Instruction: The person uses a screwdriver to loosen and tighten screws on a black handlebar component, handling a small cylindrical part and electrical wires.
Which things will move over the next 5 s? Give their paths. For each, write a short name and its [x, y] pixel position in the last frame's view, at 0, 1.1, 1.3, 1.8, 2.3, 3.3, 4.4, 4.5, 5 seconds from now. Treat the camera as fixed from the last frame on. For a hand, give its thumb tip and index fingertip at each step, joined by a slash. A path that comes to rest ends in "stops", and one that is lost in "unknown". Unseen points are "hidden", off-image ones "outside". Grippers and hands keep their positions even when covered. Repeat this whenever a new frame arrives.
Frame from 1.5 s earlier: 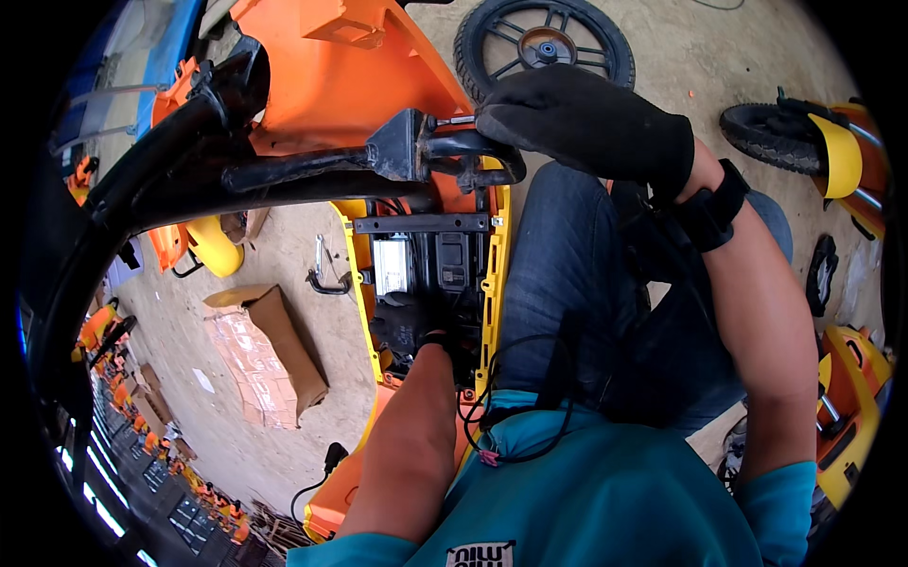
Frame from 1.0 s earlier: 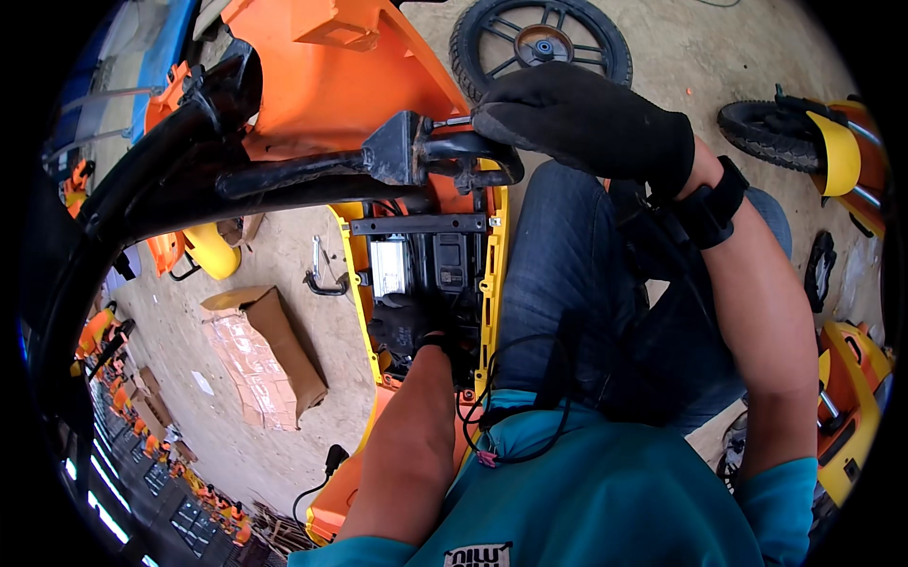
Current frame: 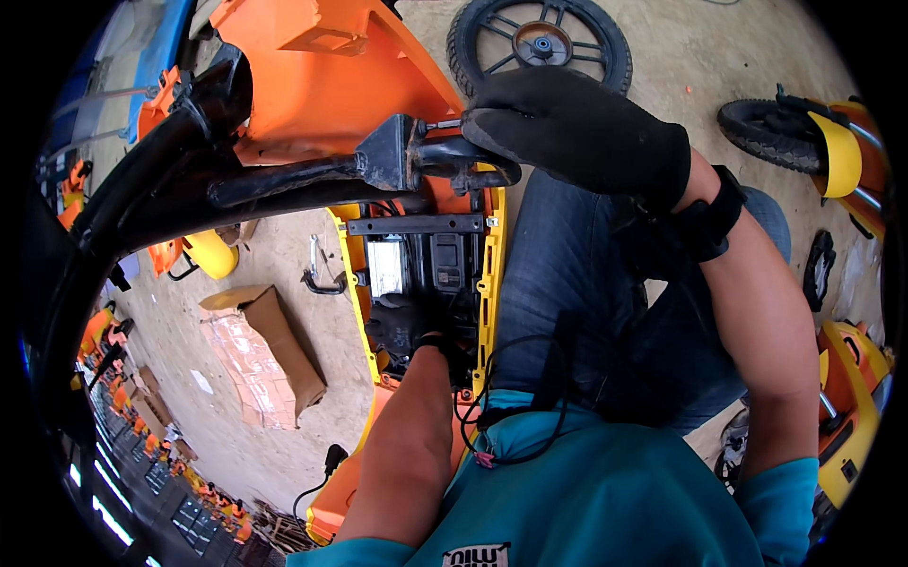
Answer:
black cylindrical socket adapter with silver bit: [468, 123] [488, 117] [482, 120] [485, 122] [461, 134] [450, 131] [442, 138] [458, 138] [461, 130]
right hand: [499, 139]/[479, 125] [482, 82]/[462, 97] [496, 45]/[472, 102] [512, 39]/[456, 88] [479, 133]/[450, 117] [465, 130]/[443, 119] [460, 134]/[451, 138] [465, 138]/[451, 137] [465, 143]/[448, 135]

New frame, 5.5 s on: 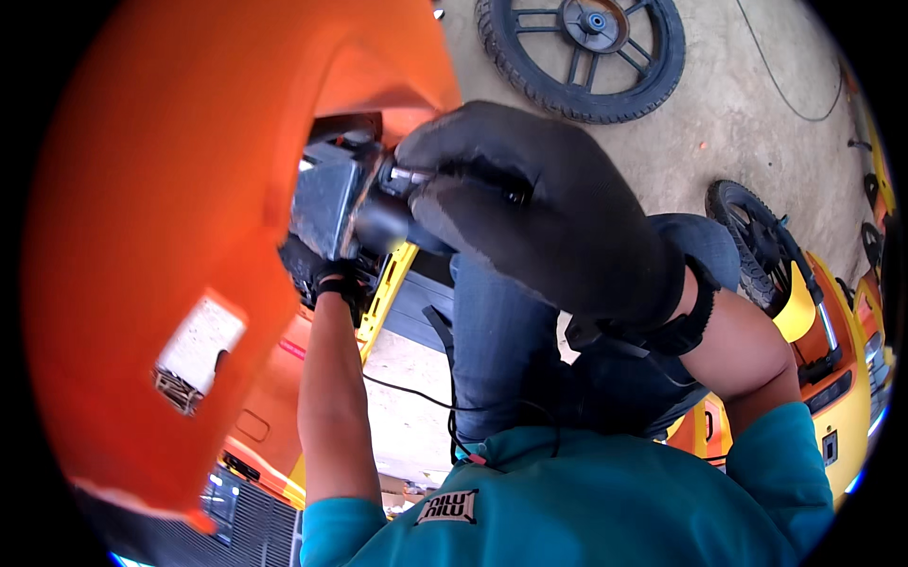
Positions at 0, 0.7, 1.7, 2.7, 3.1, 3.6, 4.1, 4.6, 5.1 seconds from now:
black cylindrical socket adapter with silver bit: [433, 177] [444, 152] [490, 226] [524, 164] hidden hidden hidden [462, 245] [458, 263]
slim silver screwdriver: hidden hidden hidden hidden hidden [592, 297] [550, 266] [542, 240] [512, 235]
left hand: [308, 214]/[289, 216] [301, 209]/[294, 218] [451, 337]/[473, 234] [482, 179]/[550, 111] [531, 199]/[532, 159] [492, 327]/[484, 288] [471, 308]/[486, 279] [415, 298]/[376, 255] [419, 269]/[452, 224]
right hand: [441, 200]/[426, 170] [458, 158]/[433, 138] [531, 132]/[452, 99] [530, 210]/[515, 172] [468, 317]/[438, 265] [534, 306]/[508, 298] [499, 298]/[479, 275] [505, 287]/[483, 266] [486, 284]/[471, 275]

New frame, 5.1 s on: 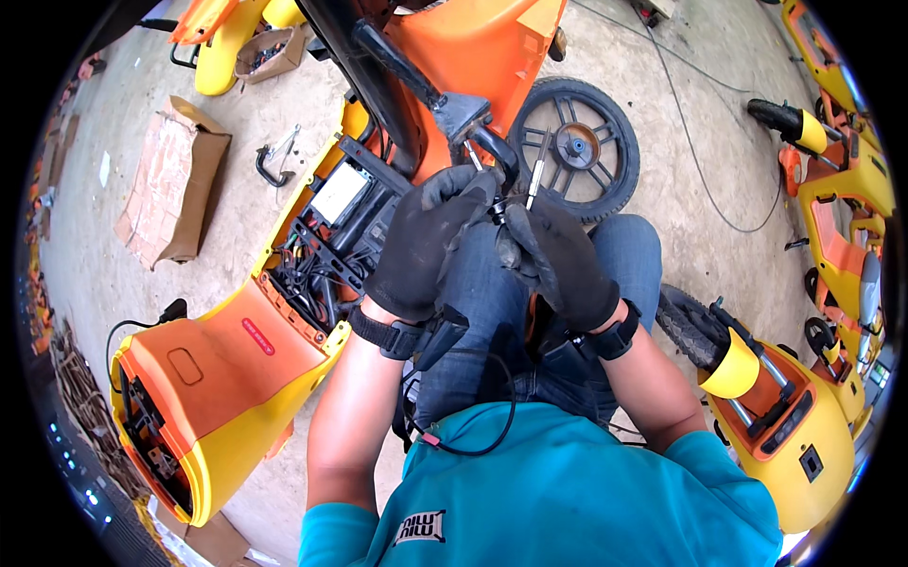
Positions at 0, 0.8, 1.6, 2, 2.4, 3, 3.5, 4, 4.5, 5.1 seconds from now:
black cylindrical socket adapter with silver bit: [495, 203] [510, 191] [514, 189] [512, 190] [508, 194] [503, 195] [506, 194] stops
slim silver screwdriver: [533, 186] [549, 171] [517, 275] [503, 280] [570, 252] [585, 185] [561, 161] [570, 156] stops
left hand: [477, 188]/[495, 183] [495, 193]/[505, 177] [493, 192]/[505, 172] [491, 170]/[504, 174] [489, 165]/[504, 168] [484, 158]/[504, 165] [486, 155]/[506, 167] [490, 161]/[503, 165] [495, 164]/[506, 163] [498, 164]/[507, 169]
right hand: [511, 218]/[496, 223] [519, 245]/[526, 190] [511, 274]/[476, 291] [490, 300]/[461, 317] [584, 268]/[568, 260] [605, 180]/[591, 178] [577, 110]/[564, 119] [611, 93]/[593, 88] [638, 64]/[611, 79] [627, 58]/[597, 74]

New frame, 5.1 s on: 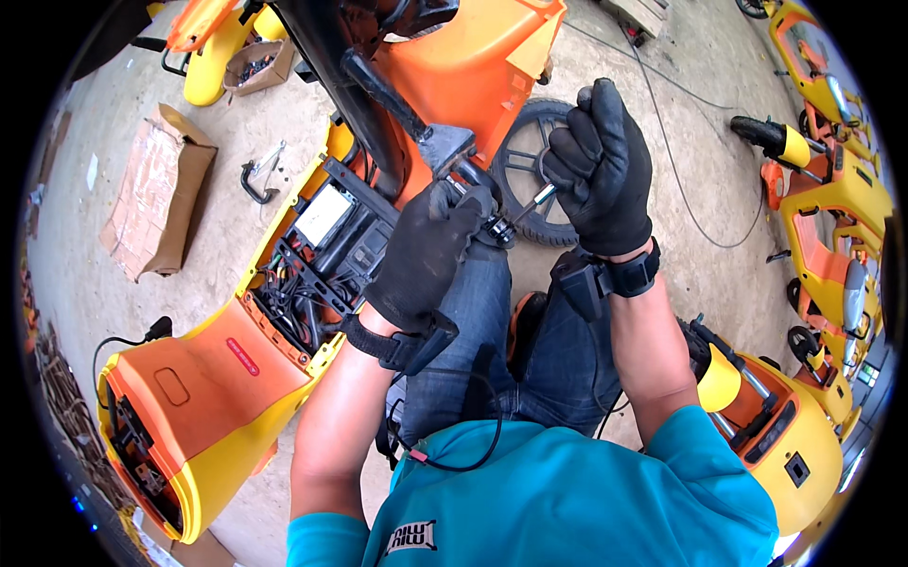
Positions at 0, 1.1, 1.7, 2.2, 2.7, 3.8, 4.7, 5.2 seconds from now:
black cylindrical socket adapter with silver bit: [492, 224] [492, 224] [482, 223] [487, 225] [484, 225] [471, 218] stops
slim silver screwdriver: [552, 189] [561, 191] [464, 264] [595, 200] [556, 195] [532, 206] stops
left hand: [481, 196]/[489, 199] [476, 200]/[491, 194] [467, 195]/[481, 196] [464, 192]/[483, 201] [458, 203]/[478, 203] [445, 205]/[463, 192] stops
right hand: [613, 91]/[582, 108] [508, 154]/[502, 151] [384, 338]/[370, 314] [679, 144]/[660, 152] [604, 151]/[605, 159] [578, 184]/[584, 204] [570, 191]/[577, 211] [580, 169]/[584, 192]

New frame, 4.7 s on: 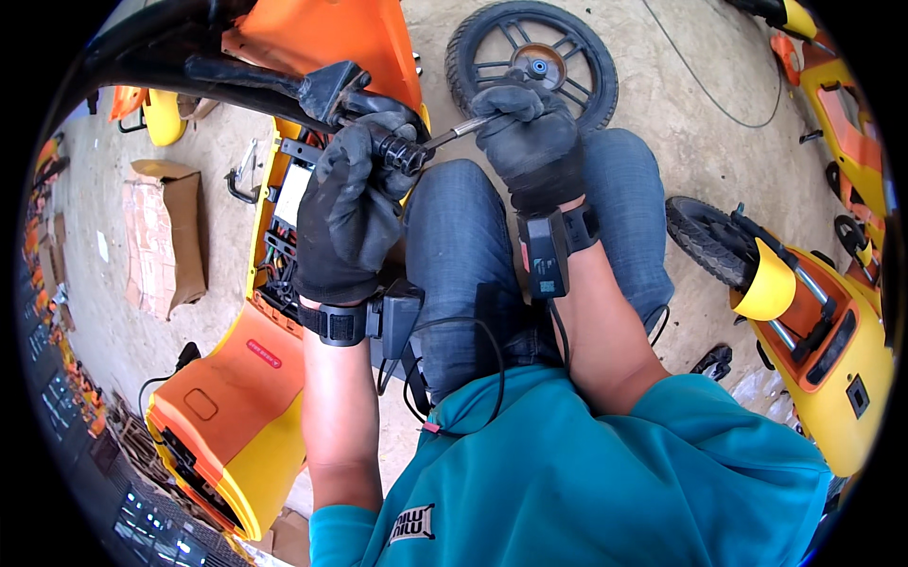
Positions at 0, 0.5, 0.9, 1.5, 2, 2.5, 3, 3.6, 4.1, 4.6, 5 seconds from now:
black cylindrical socket adapter with silver bit: [397, 152] [397, 154] [402, 158] [391, 166] [406, 159] [403, 162] [402, 154] [411, 144] [408, 141] [429, 104] [424, 100]
slim silver screwdriver: [477, 123] [474, 117] [473, 97] [372, 220] hidden hidden hidden hidden [477, 177] [505, 138] [498, 131]
left hand: [351, 143]/[382, 122] [352, 144]/[382, 121] [359, 140]/[393, 131] [309, 161]/[351, 137] [362, 145]/[392, 133] [364, 144]/[405, 130] [383, 146]/[407, 126] [366, 135]/[393, 124] [368, 138]/[391, 126] [385, 146]/[391, 116] [412, 142]/[420, 103]
right hand: [530, 83]/[545, 104] [528, 54]/[539, 78] outside/[515, 10] [299, 328]/[286, 309] [503, 93]/[485, 64] [446, 154]/[420, 204] [429, 173]/[432, 189] [452, 162]/[452, 170] [434, 177]/[448, 161] [466, 127]/[467, 132] [459, 124]/[463, 130]

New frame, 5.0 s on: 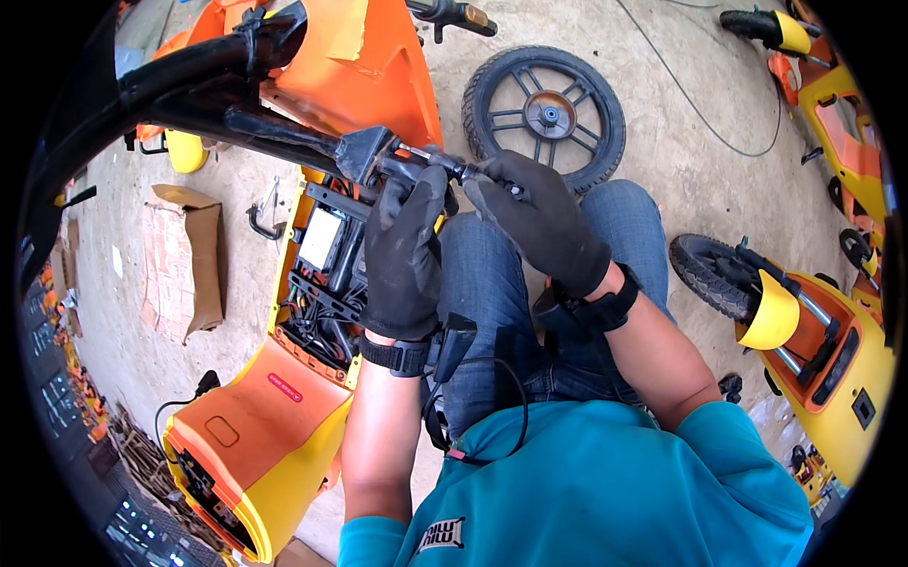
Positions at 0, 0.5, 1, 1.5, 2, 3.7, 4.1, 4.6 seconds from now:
slim silver screwdriver: [515, 193] [517, 191] [525, 206] [517, 231] [515, 189] [512, 124] [517, 123] [494, 124]
left hand: [438, 205]/[445, 168] [445, 179]/[445, 152] [442, 186]/[447, 157] [446, 190]/[447, 160] [447, 188]/[443, 149] [437, 174]/[450, 149] [430, 163]/[449, 138] [404, 166]/[424, 137]
right hand: [480, 187]/[483, 191] [477, 187]/[488, 189] [485, 178]/[484, 179] [491, 168]/[471, 184] [473, 190]/[484, 192] [564, 69]/[563, 71] [539, 90]/[532, 92] [526, 102]/[517, 105]

